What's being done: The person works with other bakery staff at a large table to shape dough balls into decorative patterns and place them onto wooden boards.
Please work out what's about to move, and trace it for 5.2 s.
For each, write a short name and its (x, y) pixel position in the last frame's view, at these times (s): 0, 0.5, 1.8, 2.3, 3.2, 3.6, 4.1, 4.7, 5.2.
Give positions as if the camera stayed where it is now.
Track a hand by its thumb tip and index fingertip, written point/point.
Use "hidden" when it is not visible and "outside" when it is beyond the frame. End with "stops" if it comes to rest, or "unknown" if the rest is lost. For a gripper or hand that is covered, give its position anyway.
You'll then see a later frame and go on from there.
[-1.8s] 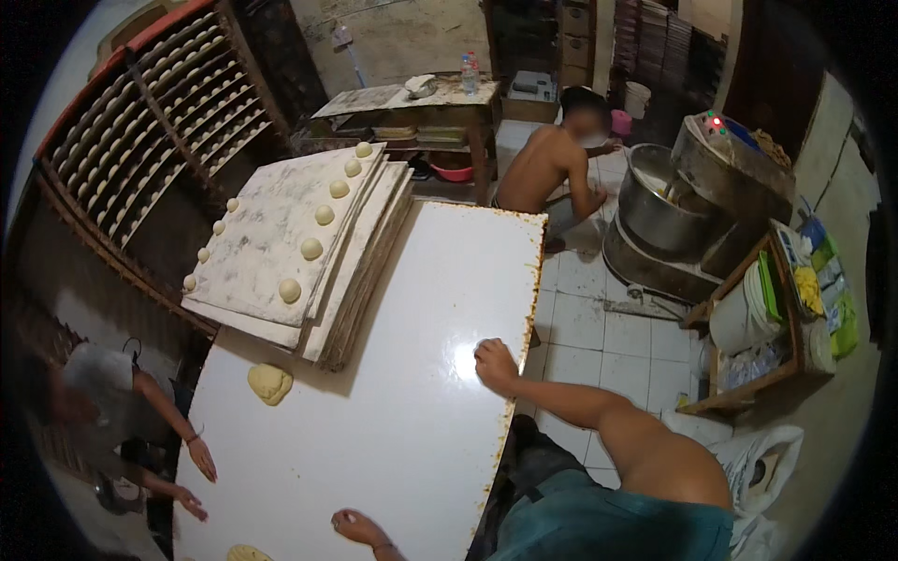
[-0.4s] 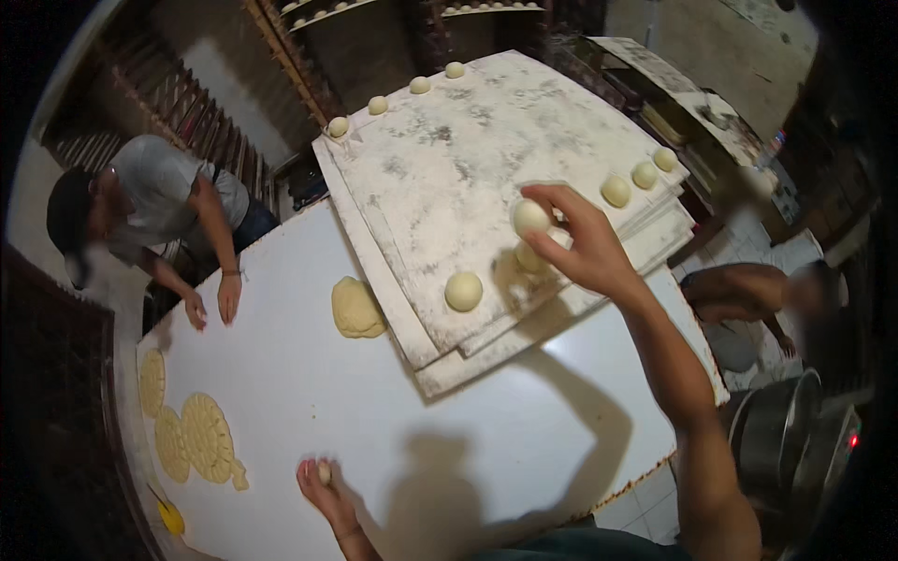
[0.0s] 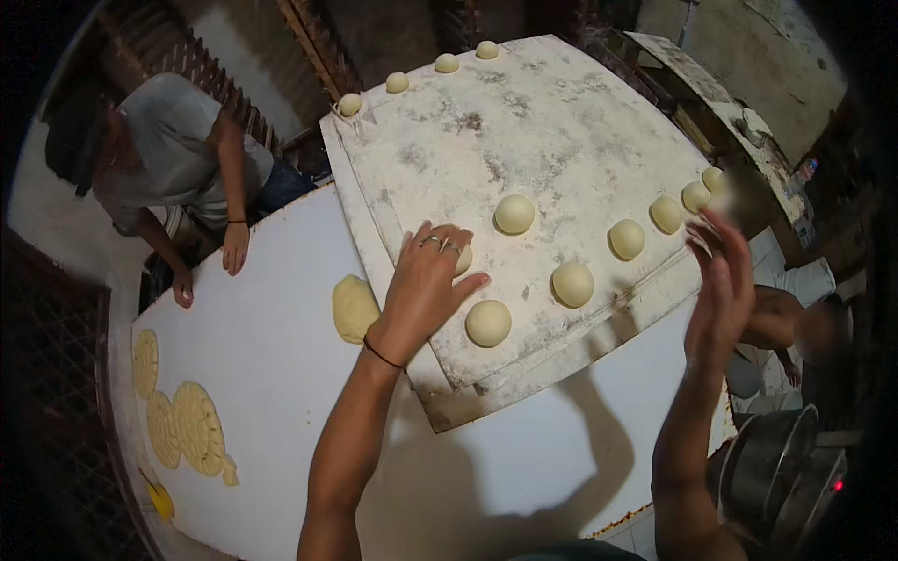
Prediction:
dough ball: hidden hidden (584, 505) (588, 474) (564, 505) (585, 502) (584, 474) (565, 508) (540, 503)
dough ball: hidden hidden (405, 498) hidden hidden hidden (343, 469) (322, 486) (344, 477)
left hand: (469, 274)/(457, 237) (346, 512)/(334, 501) (427, 504)/(415, 501) (413, 464)/(404, 460) (390, 488)/(385, 486) (357, 491)/(356, 488) (349, 474)/(345, 471) (333, 486)/(329, 484) (348, 477)/(349, 476)
right hand: (696, 257)/(697, 214) (438, 557)/(433, 544) (571, 497)/(582, 488) (573, 472)/(577, 468) (563, 495)/(566, 490) (574, 497)/(576, 493) (575, 476)/(579, 476) (558, 503)/(560, 502) (541, 501)/(544, 501)

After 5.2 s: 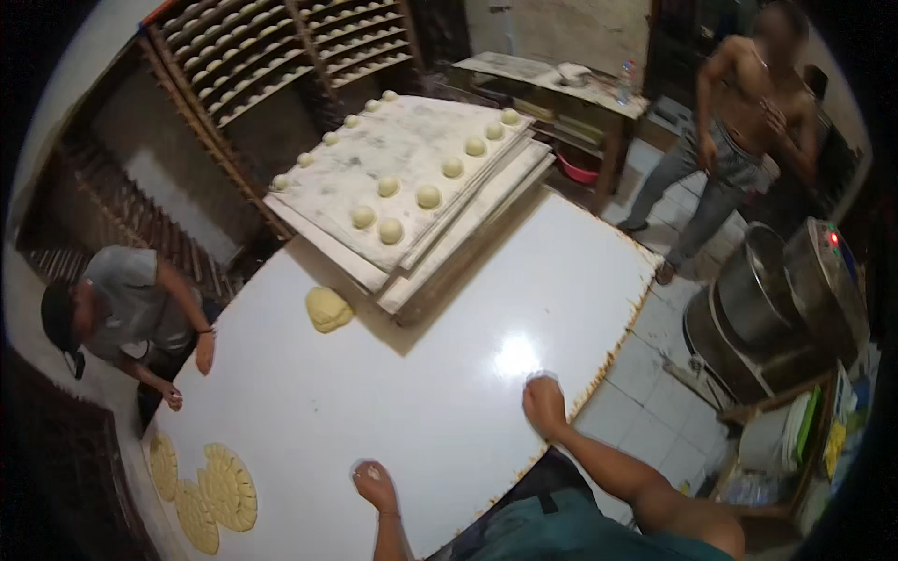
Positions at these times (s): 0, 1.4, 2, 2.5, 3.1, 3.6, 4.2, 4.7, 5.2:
dough ball: (536, 393) (435, 136) stops
dough ball: (372, 473) (412, 150) stops
dough ball: hidden hidden hidden hidden (421, 473) (589, 344) (590, 346) (601, 302) (567, 325)
dough ball: hidden hidden hidden hidden (433, 488) (450, 456) (430, 461) hidden hidden
left hand: (374, 468)/(374, 467) (421, 164)/(406, 151) (430, 455)/(425, 450) (261, 478)/(257, 485) (422, 492)/(403, 464) (430, 449)/(420, 441) (436, 442)/(426, 443) (396, 429)/(390, 435) (409, 423)/(402, 427)
right hand: (537, 392)/(538, 390) (539, 131)/(530, 126) (485, 287)/(482, 294) (454, 427)/(457, 424) (421, 468)/(417, 453) (590, 338)/(584, 327) (578, 341)/(580, 335) (592, 308)/(595, 302) (568, 322)/(569, 319)

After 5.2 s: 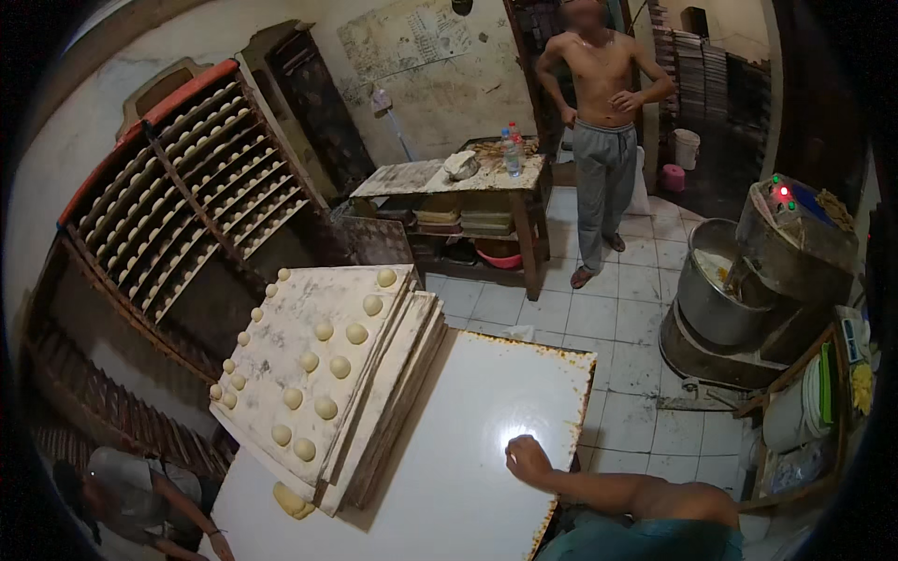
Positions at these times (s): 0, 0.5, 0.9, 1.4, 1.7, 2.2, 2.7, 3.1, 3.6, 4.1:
dough ball: (518, 457) (540, 466) (547, 472) (534, 456) (543, 457) (511, 504) (544, 486) (444, 325) (352, 276) (352, 276)
left hand: outside outside outside outside outside outside outside outside (342, 293)/(332, 283) (354, 496)/(342, 487)
right hand: (518, 454)/(519, 451) (526, 468)/(527, 467) (534, 478)/(534, 477) (528, 461)/(530, 460) (535, 462)/(538, 463) (518, 493)/(517, 493) (543, 482)/(540, 477) (448, 326)/(436, 317) (386, 249)/(382, 233) (500, 431)/(500, 431)

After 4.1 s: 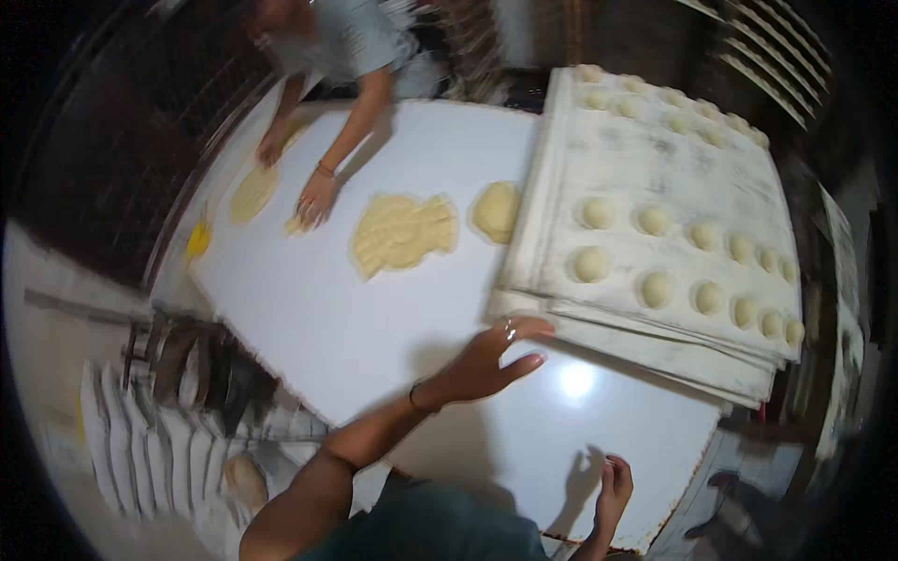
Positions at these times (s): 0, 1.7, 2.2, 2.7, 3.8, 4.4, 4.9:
dough ball: hidden (533, 473) (537, 466) (582, 492) (589, 492) (578, 506) (666, 159)
dough ball: hidden (422, 386) (417, 397) (392, 333) (370, 335) (347, 360) (411, 313)
left hand: (539, 368)/(548, 341) (418, 360)/(422, 354) (428, 396)/(429, 392) (400, 332)/(400, 334) (373, 334)/(373, 335) (351, 352)/(350, 356) (406, 300)/(410, 292)
right hand: (609, 470)/(609, 465) (550, 490)/(561, 486) (534, 456)/(538, 457) (567, 487)/(569, 485) (595, 483)/(597, 484) (575, 502)/(584, 499) (654, 163)/(671, 152)

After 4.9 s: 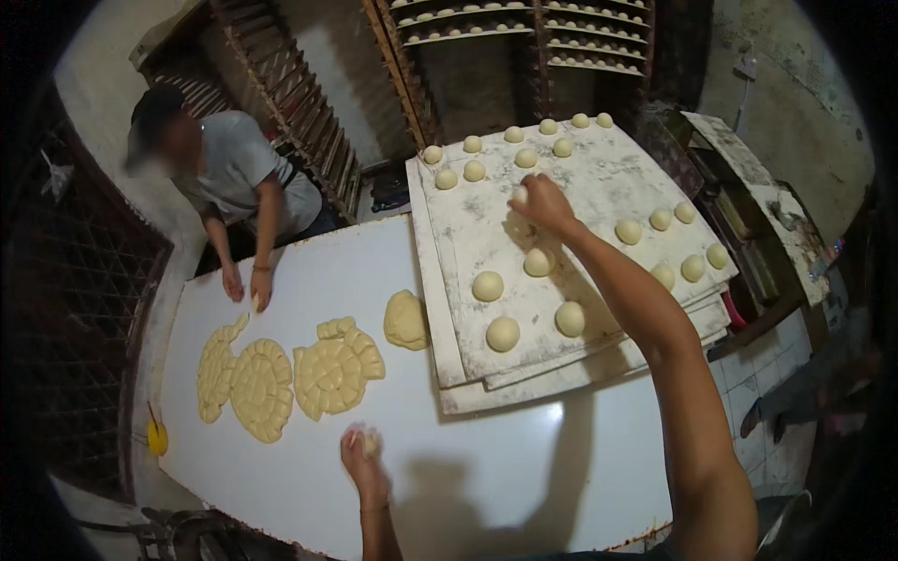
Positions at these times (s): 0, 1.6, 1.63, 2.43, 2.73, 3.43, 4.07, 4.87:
dough ball: (521, 198) (516, 216) stops
dough ball: (369, 445) (472, 228) stops
dough ball: hidden (429, 501) (437, 506) (583, 475) (602, 479) (594, 498) (591, 515) (535, 536)
dough ball: hidden (414, 506) (423, 513) (442, 471) (406, 463) (379, 464) (354, 469) (377, 475)
left hand: (359, 436)/(359, 428) (420, 508)/(417, 493) (428, 512)/(425, 497) (441, 469)/(437, 466) (442, 469)/(438, 464) (386, 464)/(383, 464) (372, 466)/(373, 467) (370, 472)/(369, 472)
right hand: (511, 208)/(523, 187) (425, 496)/(430, 494) (439, 501)/(443, 498) (561, 510)/(569, 501) (586, 489)/(590, 488) (586, 499)/(589, 496) (582, 505)/(585, 504) (534, 528)/(537, 524)

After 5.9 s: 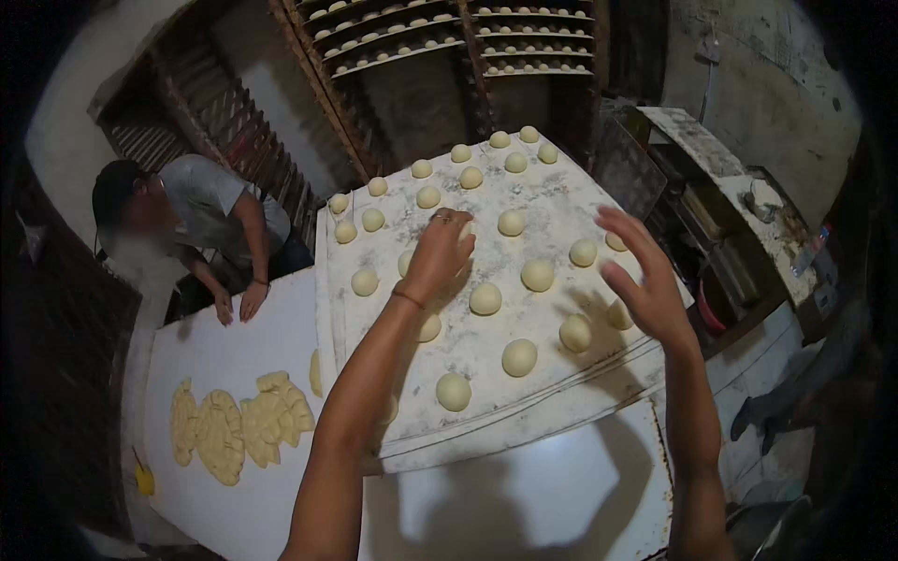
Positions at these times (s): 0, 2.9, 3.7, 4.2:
dough ball: (466, 229) (489, 224) stops
dough ball: hidden outside (523, 551) outside
dough ball: hidden hidden (337, 505) (360, 537)
left hand: (475, 243)/(468, 224) (387, 528)/(384, 518) (345, 508)/(346, 507) (354, 528)/(353, 528)
right hand: (611, 275)/(612, 227) outside (511, 549)/(512, 551) (483, 559)/(483, 559)

